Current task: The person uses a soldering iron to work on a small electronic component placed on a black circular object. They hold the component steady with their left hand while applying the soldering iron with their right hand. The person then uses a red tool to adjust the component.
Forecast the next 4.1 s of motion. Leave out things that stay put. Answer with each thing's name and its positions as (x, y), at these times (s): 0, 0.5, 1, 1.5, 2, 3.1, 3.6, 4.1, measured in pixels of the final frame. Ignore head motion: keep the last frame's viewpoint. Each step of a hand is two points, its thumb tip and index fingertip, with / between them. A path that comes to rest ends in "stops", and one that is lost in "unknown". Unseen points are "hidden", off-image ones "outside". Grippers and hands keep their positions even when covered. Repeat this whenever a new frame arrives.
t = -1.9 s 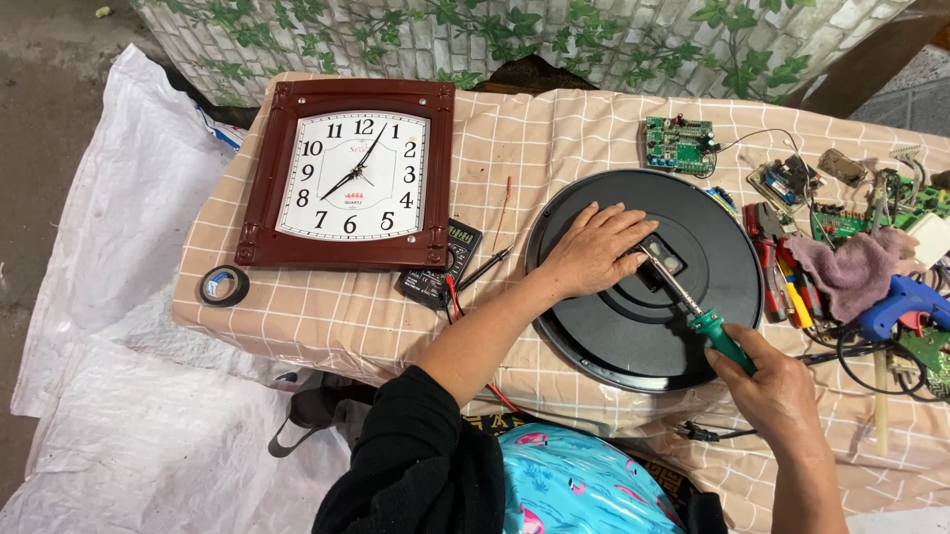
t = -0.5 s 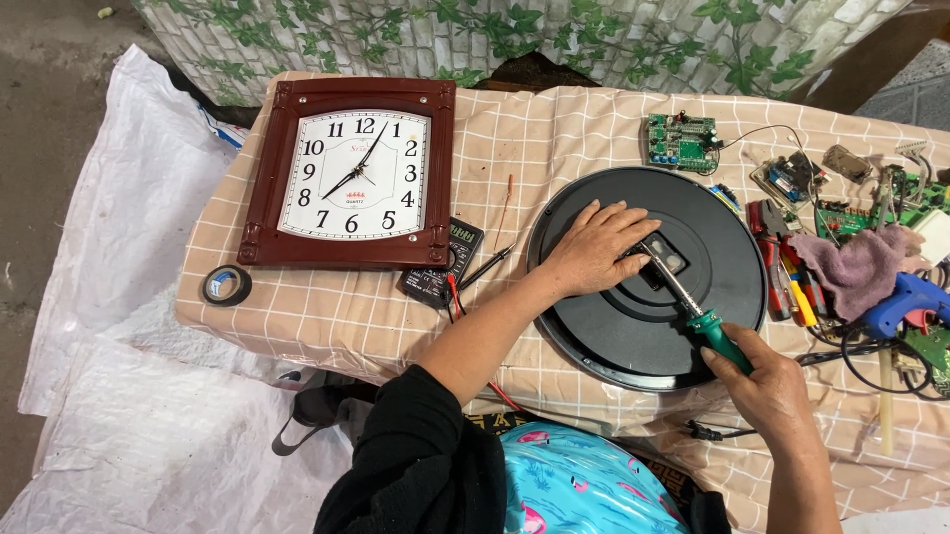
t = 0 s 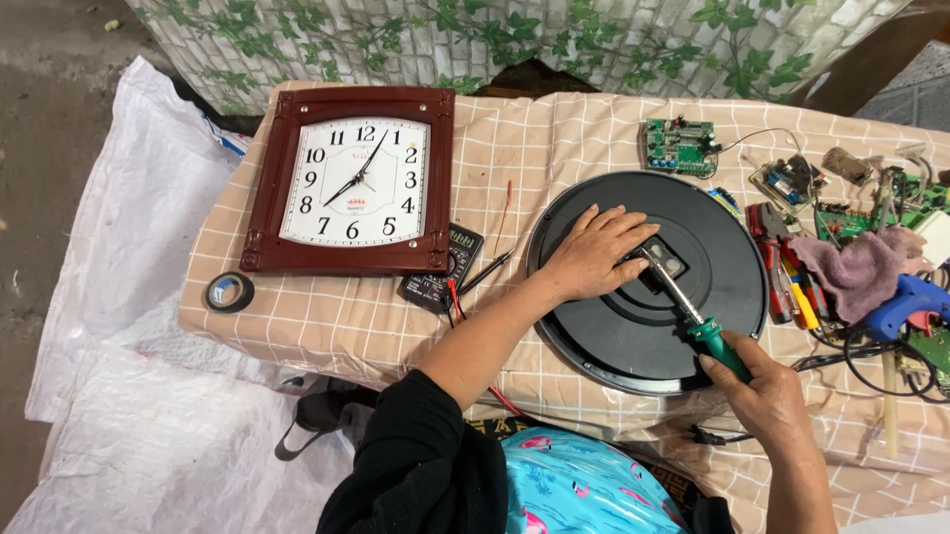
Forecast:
green-handled soldering iron: (705, 331) (705, 333) (705, 335) (704, 338) (706, 338) (704, 335) (803, 315) (804, 329)
left hand: (644, 262)/(655, 226) (644, 261)/(656, 226) (644, 254)/(659, 221) outside outside (534, 532)/(615, 532) (684, 307)/(708, 252) (649, 273)/(653, 229)
right hand: (706, 363)/(713, 343) (705, 363)/(714, 340) (707, 364)/(713, 344) (708, 367)/(714, 348) (710, 366)/(717, 347) (708, 365)/(715, 342) (787, 357)/(815, 328) (801, 372)/(819, 347)

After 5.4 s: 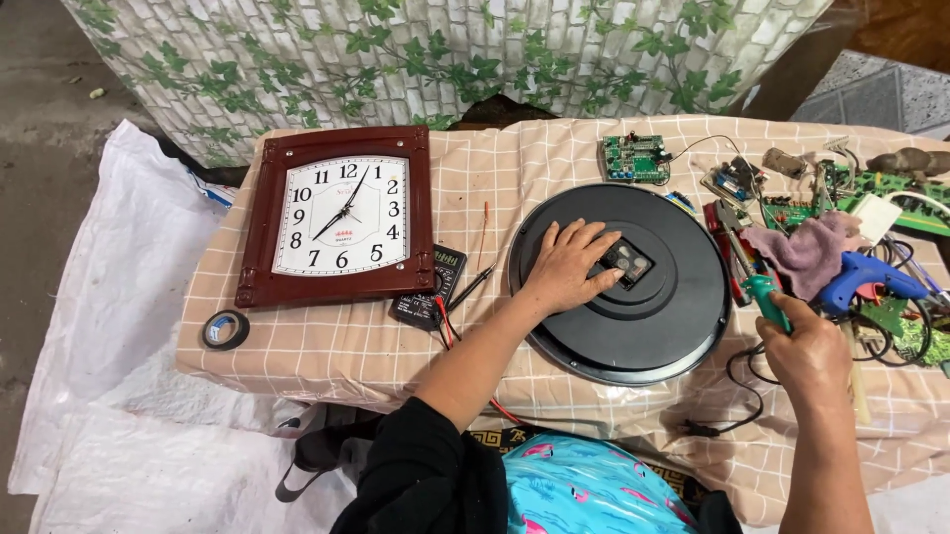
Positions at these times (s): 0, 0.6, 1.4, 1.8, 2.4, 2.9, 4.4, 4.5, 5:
green-handled soldering iron: (760, 288) (754, 292) (750, 292) (746, 295) (764, 293) (747, 290) (686, 315) stops
left hand: (619, 272)/(618, 235) (618, 274)/(617, 235) (618, 275)/(617, 236) (618, 276)/(616, 235) (619, 276)/(617, 234) (623, 284)/(617, 234) (624, 301)/(633, 248) (624, 300)/(633, 249) (626, 303)/(629, 241)
right hand: (766, 321)/(774, 296) (758, 326)/(766, 299) (749, 329)/(760, 301) (749, 333)/(762, 306) (766, 330)/(782, 304) (751, 325)/(765, 298) (713, 359)/(709, 320) stops

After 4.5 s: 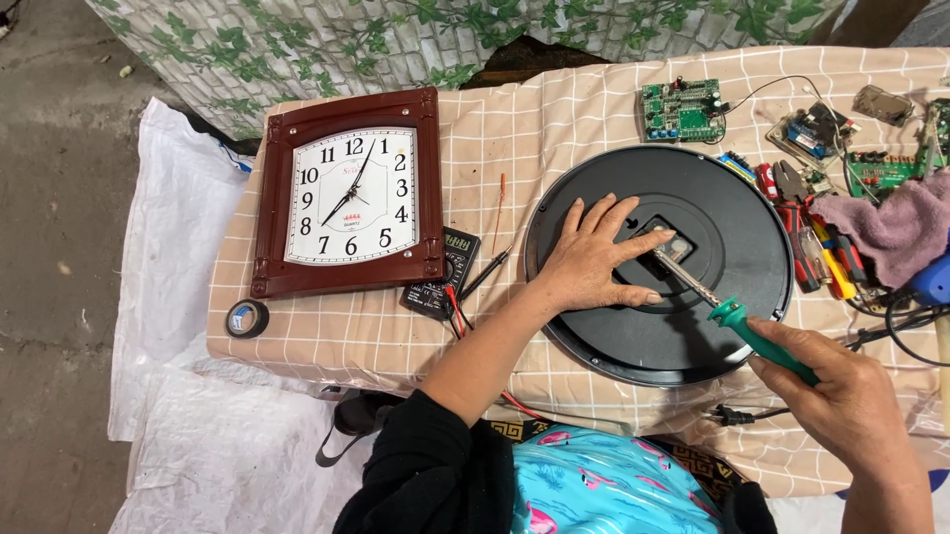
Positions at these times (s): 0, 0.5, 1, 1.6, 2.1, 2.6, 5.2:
green-handled soldering iron: (730, 314) (728, 317) (723, 319) (714, 315) (716, 315) (715, 314) outside
left hand: (652, 298)/(669, 233) (655, 300)/(664, 225) (655, 300)/(665, 226) (655, 299)/(665, 227) (655, 299)/(663, 225) (655, 299)/(664, 225) (656, 299)/(656, 217)
right hand: (757, 370)/(758, 322) (755, 371)/(754, 325) (755, 371)/(752, 326) (746, 364)/(743, 322) (744, 363)/(741, 323) (743, 362)/(742, 320) (944, 267)/outside

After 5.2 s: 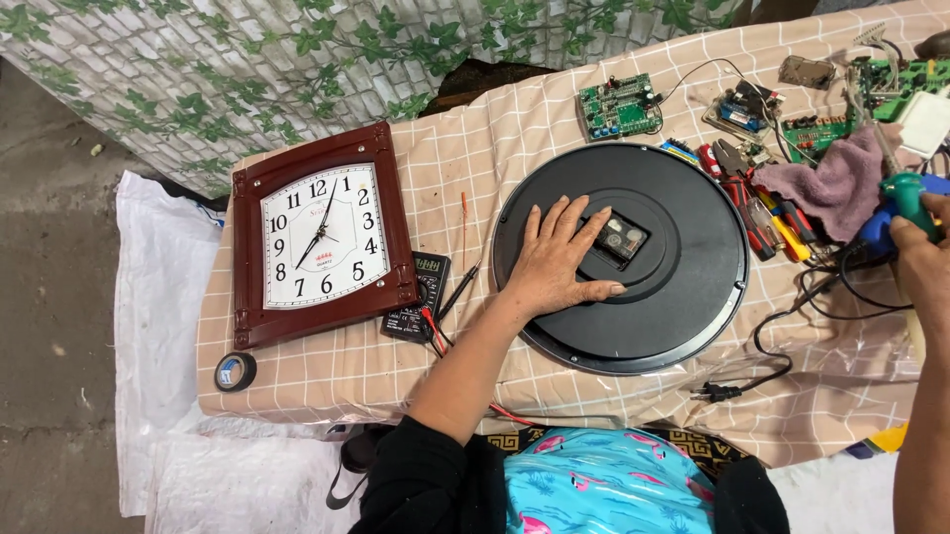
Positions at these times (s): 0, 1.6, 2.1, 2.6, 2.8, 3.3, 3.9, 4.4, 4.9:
green-handled soldering iron: (902, 188) (879, 186) stops
red AA battery: (710, 160) (710, 160) (710, 160) (710, 160) (710, 160) hidden hidden (701, 176) (647, 235)

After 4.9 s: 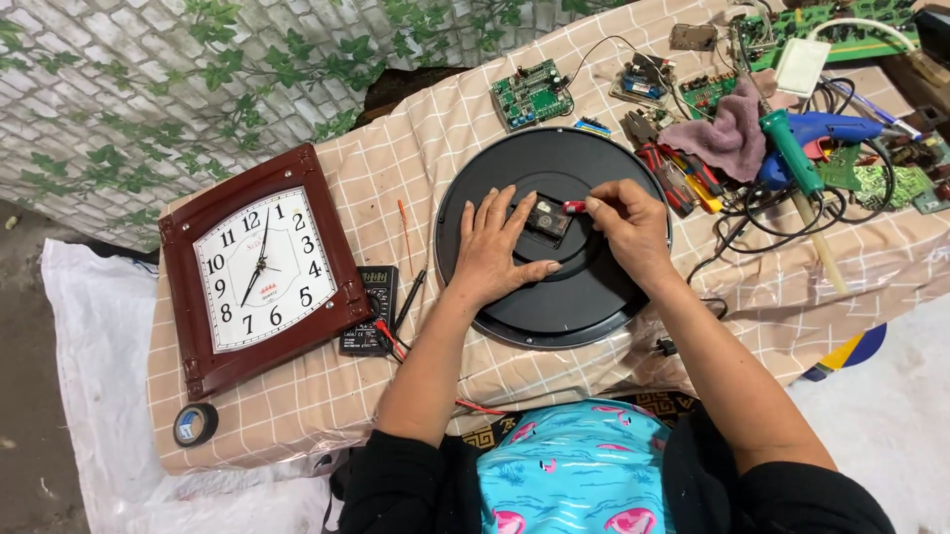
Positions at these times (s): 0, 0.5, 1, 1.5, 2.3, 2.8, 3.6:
red AA battery: (579, 206) (578, 206) (575, 205) (565, 207) (558, 209) (525, 225) (525, 228)
left hand: (558, 270)/(533, 195) (553, 269)/(529, 195) (546, 268)/(524, 193) (486, 212)/(455, 179) (497, 223)/(503, 200) (497, 223)/(508, 202) (506, 229)/(515, 213)
right hand: (591, 201)/(593, 195) (598, 192)/(599, 189) (594, 189)/(598, 190) (571, 209)/(583, 197) (575, 214)/(577, 207) (538, 232)/(546, 224) (556, 239)/(551, 222)

